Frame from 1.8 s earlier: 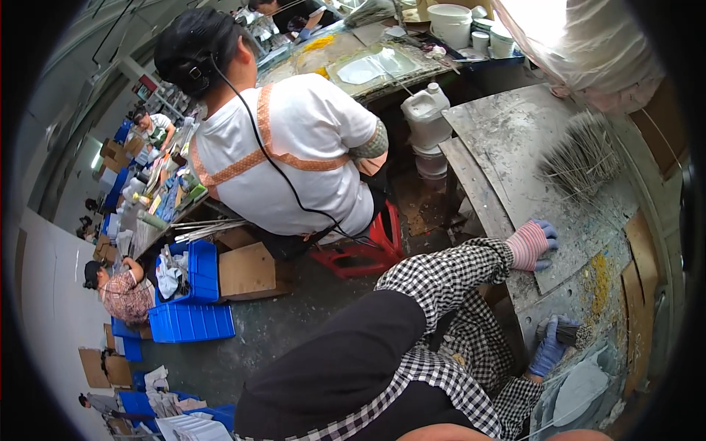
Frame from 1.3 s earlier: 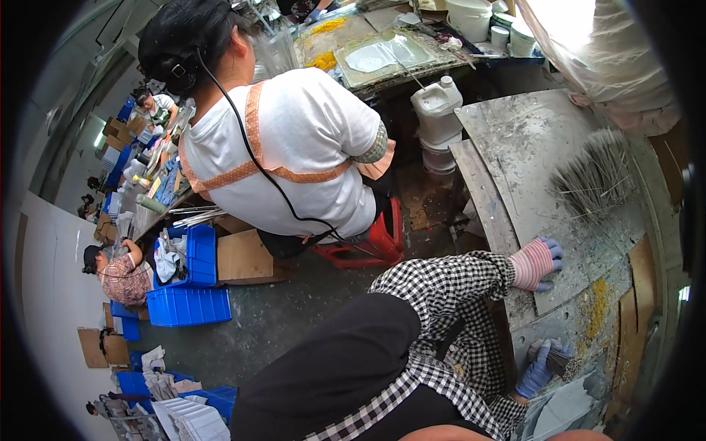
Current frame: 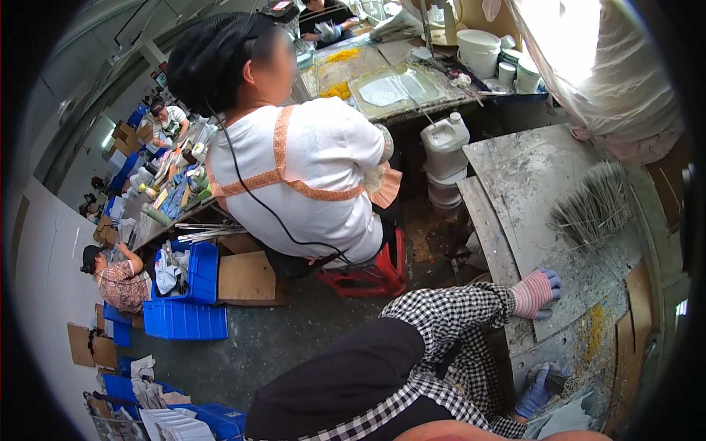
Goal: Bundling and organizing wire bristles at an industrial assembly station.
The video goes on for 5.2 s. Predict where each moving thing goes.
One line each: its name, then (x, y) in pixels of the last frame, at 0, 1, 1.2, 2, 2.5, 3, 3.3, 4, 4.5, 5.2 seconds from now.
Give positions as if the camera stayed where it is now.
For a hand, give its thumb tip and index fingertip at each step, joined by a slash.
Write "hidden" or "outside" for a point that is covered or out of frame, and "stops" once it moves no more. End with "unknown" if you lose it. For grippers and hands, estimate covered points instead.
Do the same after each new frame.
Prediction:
left hand: (545, 316)/(556, 296) (546, 314)/(556, 295) (546, 315)/(556, 295) (574, 379)/(596, 358) (557, 396)/(567, 396) (562, 389)/(566, 382) (567, 389)/(572, 384) (573, 438)/(576, 437) stops
right hand: (546, 368)/(553, 367) (542, 369)/(553, 365) (542, 367)/(552, 365) (547, 370)/(552, 367) (536, 366)/(562, 365) (524, 360)/(548, 356) (534, 360)/(555, 359) (558, 409)/(570, 410) stops

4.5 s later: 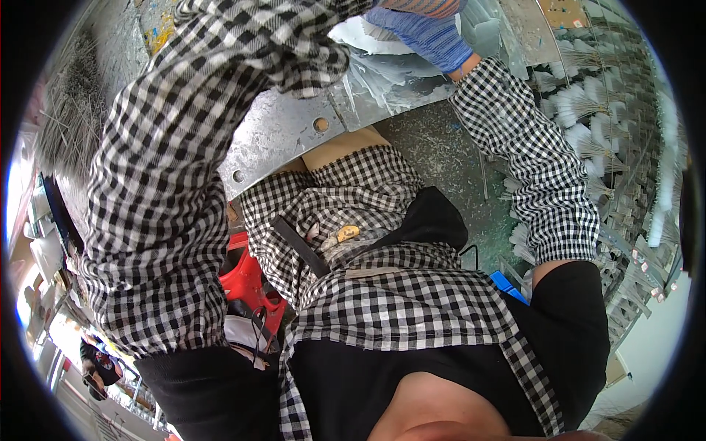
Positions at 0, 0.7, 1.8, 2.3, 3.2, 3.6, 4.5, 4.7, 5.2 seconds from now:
bundle of grey wire bristles: hidden hidden (433, 14) (213, 116) (124, 101) (202, 49) (168, 35) (188, 70) (258, 131)
yellow rubber band: hidden hidden hidden hidden outside (122, 15) (56, 134) (46, 176) hidden
left hand: outside outside (433, 34)/outside (236, 113)/(236, 109) (142, 54)/(150, 52) (212, 66)/(187, 42) (254, 34)/(239, 3) (188, 55)/(193, 30) (238, 116)/(260, 116)
right hand: (368, 24)/outside (367, 24)/outside (361, 50)/(363, 3) (252, 29)/(243, 20) (130, 30)/(119, 22) outside (116, 75)/(88, 62) (98, 190)/(37, 180) (408, 435)/(388, 431)

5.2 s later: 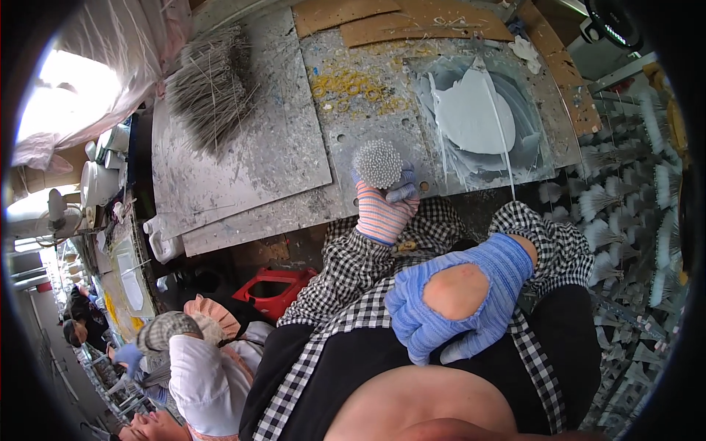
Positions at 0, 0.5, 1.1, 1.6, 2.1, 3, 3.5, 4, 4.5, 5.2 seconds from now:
bundle of grey wire bristles: (378, 165) (374, 161) (364, 167) (331, 161) (385, 135) (461, 113) (492, 128) (488, 122) (404, 135) (399, 158)
yellow rubber band: hidden hidden hidden (288, 131) (345, 86) (456, 110) (499, 126) (493, 122) (445, 126) (354, 140)
left hand: (368, 152)/(384, 156) (363, 154)/(378, 159) (338, 156)/(362, 156) (321, 142)/(322, 125) (375, 127)/(371, 93) (468, 88)/(466, 63) (474, 115)/(491, 103) (470, 119)/(487, 106) (356, 128)/(380, 122) (376, 147)/(384, 134)
right hand: (444, 362)/(430, 357) (437, 363)/(422, 361) (447, 368)/(435, 369) (445, 203)/(436, 192) (408, 156)/(403, 143) (462, 114)/(462, 100) (460, 123)/(457, 110) (460, 129)/(459, 113) (505, 163)/(503, 150) (461, 153)/(456, 125)

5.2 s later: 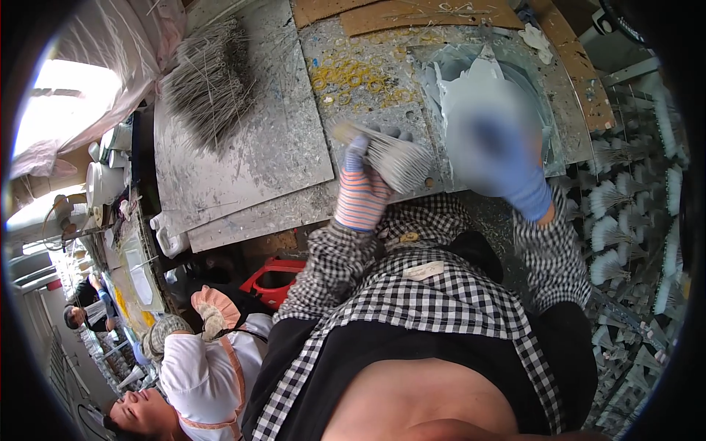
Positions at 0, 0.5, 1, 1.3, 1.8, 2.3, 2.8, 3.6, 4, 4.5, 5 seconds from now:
bundle of grey wire bristles: (384, 153) (302, 77) (204, 58) (155, 23) (116, 57) (126, 34) outside hidden hidden hidden hidden
left hand: (370, 139)/(380, 125) (357, 69)/(353, 39) (285, 24)/(283, 1) outside (137, 32)/(132, 39) (163, 22)/(131, 34) outside (239, 123)/(202, 93) (213, 86)/(190, 42) (214, 97)/(195, 58) (227, 117)/(210, 94)
right hand: (454, 144)/(449, 115) (308, 59)/(319, 39) (207, 23)/outside (155, 13)/outside outside outside unknown

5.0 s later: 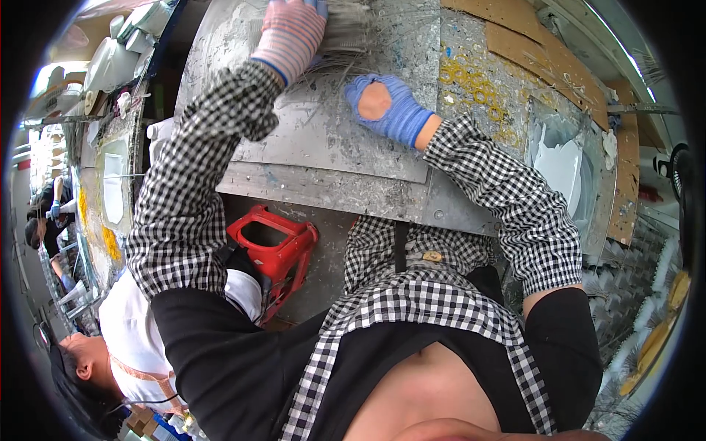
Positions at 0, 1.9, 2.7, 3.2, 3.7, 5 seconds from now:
bundle of grey wire bristles: (331, 33) (332, 133) (326, 131) (334, 156) (340, 154) (464, 149)
left hand: (307, 48)/(304, 14) (336, 170)/(324, 108) (325, 149)/(322, 103) (331, 156)/(327, 137) (330, 162)/(340, 133) (477, 174)/(474, 130)
right hand: (356, 104)/(353, 95) (322, 101)/(326, 90) (354, 146)/(345, 140) (321, 117)/(317, 114) (320, 107)/(319, 102) (476, 198)/(505, 131)

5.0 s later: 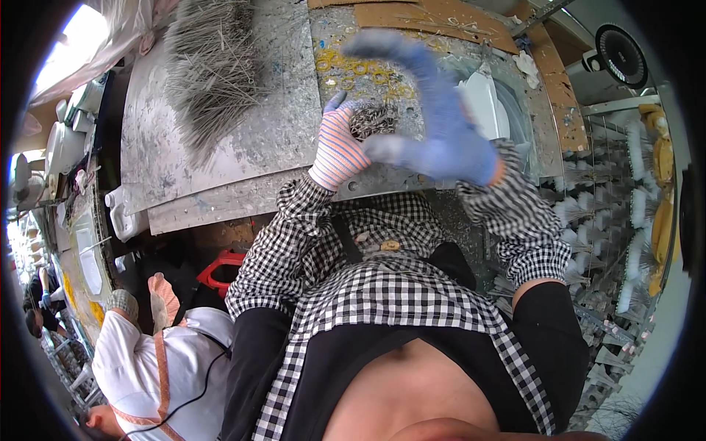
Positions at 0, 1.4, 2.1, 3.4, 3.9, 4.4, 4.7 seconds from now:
bundle of grey wire bristles: (372, 123) (351, 217) (356, 220) (308, 184) (278, 167) (369, 133) hidden
left hand: (390, 140)/(379, 103) (364, 202)/(366, 184) (366, 193)/(369, 187) (283, 151)/(286, 142) (283, 146)/(283, 137) (386, 139)/(377, 112) (390, 144)/(381, 118)
right hand: (358, 145)/(348, 66) (359, 150)/(360, 155) (362, 165)/(367, 153) (365, 210)/(365, 197) (448, 162)/(449, 154) (404, 110)/(383, 63) (325, 185)/(295, 135)

